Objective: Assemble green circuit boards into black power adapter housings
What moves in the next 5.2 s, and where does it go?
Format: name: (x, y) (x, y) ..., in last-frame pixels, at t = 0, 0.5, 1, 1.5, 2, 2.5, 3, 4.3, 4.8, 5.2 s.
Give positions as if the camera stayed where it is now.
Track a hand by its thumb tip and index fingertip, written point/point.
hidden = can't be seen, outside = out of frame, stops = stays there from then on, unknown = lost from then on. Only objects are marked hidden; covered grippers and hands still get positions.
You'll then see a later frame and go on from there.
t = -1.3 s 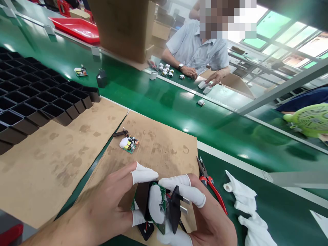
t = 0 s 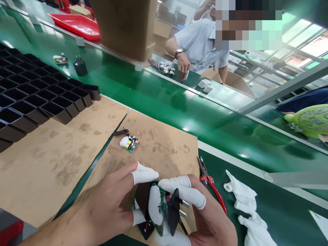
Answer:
green circuit board with plug cap: (159, 207) (159, 206) (159, 205) (161, 207) (159, 205) (158, 204) (158, 204) (178, 219) (161, 209) (158, 208)
left hand: (139, 200)/(160, 178) (139, 200)/(159, 177) (144, 202)/(159, 180) (143, 203)/(159, 178) (141, 201)/(159, 177) (141, 199)/(158, 179) (138, 201)/(158, 181) (147, 200)/(157, 181) (140, 203)/(158, 183) (140, 203)/(158, 186)
right hand: (154, 237)/(167, 187) (152, 233)/(164, 182) (152, 229)/(166, 181) (153, 235)/(167, 182) (155, 234)/(169, 182) (153, 230)/(168, 183) (152, 230)/(165, 182) (164, 244)/(183, 198) (153, 240)/(171, 186) (152, 236)/(167, 184)

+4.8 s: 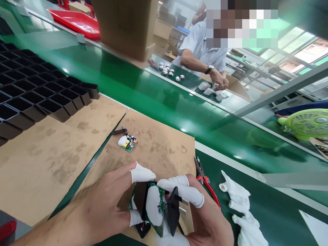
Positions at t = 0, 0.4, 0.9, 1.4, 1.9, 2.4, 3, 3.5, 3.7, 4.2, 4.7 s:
black adapter housing: (141, 199) (141, 199) (141, 199) (146, 198) (141, 199) (140, 200) (141, 200) (142, 211) (136, 229) outside outside
green circuit board with plug cap: (158, 207) (156, 206) (155, 205) (173, 213) (157, 207) (155, 206) (151, 203) (154, 216) outside hidden hidden
left hand: (137, 202)/(156, 182) (137, 202)/(156, 185) (139, 203)/(158, 183) (146, 203)/(157, 179) (136, 203)/(156, 181) (139, 207)/(157, 184) (138, 207)/(156, 185) (147, 217)/(158, 199) (136, 237)/(149, 206) outside outside
right hand: (150, 237)/(168, 184) (148, 233)/(165, 182) (148, 230)/(162, 181) (169, 238)/(180, 189) (153, 233)/(165, 187) (149, 236)/(163, 184) (143, 225)/(156, 178) (164, 209)/(164, 186) outside/(150, 205) unknown

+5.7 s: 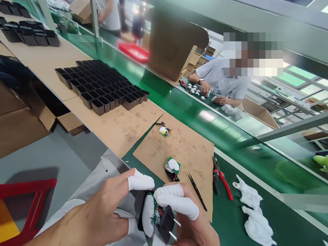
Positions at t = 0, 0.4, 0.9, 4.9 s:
black adapter housing: (140, 208) (137, 205) (138, 187) (168, 165)
green circuit board with plug cap: (152, 217) (145, 206) (144, 185) (172, 154)
left hand: (130, 208)/(147, 183) (128, 205)/(144, 182) (141, 189)/(150, 170) (176, 179)/(166, 165)
right hand: (138, 238)/(158, 201) (130, 230)/(147, 190) (144, 186)/(146, 171) (158, 180)/(172, 165)

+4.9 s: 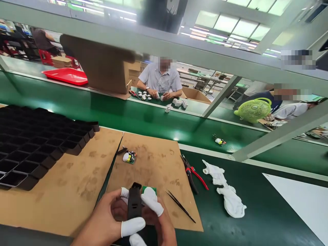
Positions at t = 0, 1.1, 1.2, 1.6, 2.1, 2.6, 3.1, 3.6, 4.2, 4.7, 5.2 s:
black adapter housing: (135, 205) (127, 217) (127, 218) (125, 212) (124, 209) (124, 208) (123, 209) (121, 209) (121, 210) (120, 212) (116, 205)
green circuit board with plug cap: (136, 187) (132, 194) (132, 194) (128, 191) (122, 189) (119, 188) (116, 189) (112, 191) (112, 192) (112, 193) (113, 186)
black tweezers: (181, 206) (181, 209) (179, 208) (166, 225) (155, 228) (151, 228) (150, 229) (140, 227) (139, 231) (139, 235) (144, 235)
right hand: (129, 237)/(141, 198) (173, 207)/(173, 197) (178, 204)/(175, 200) (161, 222)/(156, 214) (150, 226)/(142, 217) (149, 225)/(140, 216) (147, 218)/(139, 230) (133, 216)/(126, 227) (132, 222)/(126, 237) (132, 224)/(126, 240) (140, 227)/(132, 208)

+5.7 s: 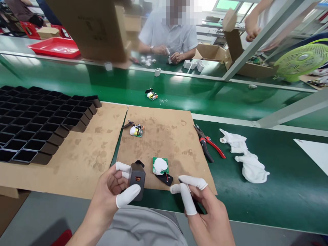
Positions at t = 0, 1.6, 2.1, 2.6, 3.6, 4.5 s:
black adapter housing: (137, 182) hidden hidden (155, 171) (145, 191) (141, 188)
green circuit board with plug cap: (139, 165) hidden hidden (159, 160) (149, 182) (145, 181)
black tweezers: (189, 197) hidden hidden (196, 168) stops

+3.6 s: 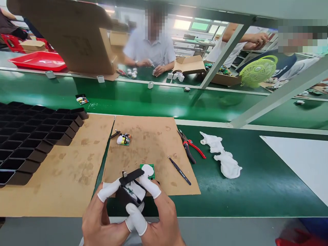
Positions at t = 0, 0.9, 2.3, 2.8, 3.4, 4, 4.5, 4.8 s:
black adapter housing: (129, 196) (125, 194) (159, 173) (174, 170) (156, 187) (76, 178) stops
green circuit board with plug cap: (134, 187) (129, 186) (161, 154) (183, 158) (168, 186) (82, 172) (83, 170) (80, 172)
left hand: (129, 199)/(117, 184) (123, 193)/(116, 184) (128, 193)/(118, 175) (127, 192)/(121, 178) (142, 205)/(136, 180) (87, 181)/(86, 171) (79, 178)/(80, 173) (75, 178)/(77, 176)
right hand: (131, 202)/(134, 178) (128, 197)/(129, 185) (167, 167)/(164, 161) (184, 173)/(183, 165) (164, 196)/(172, 189) (75, 182)/(62, 182) (89, 176)/(65, 181) (92, 174)/(68, 178)

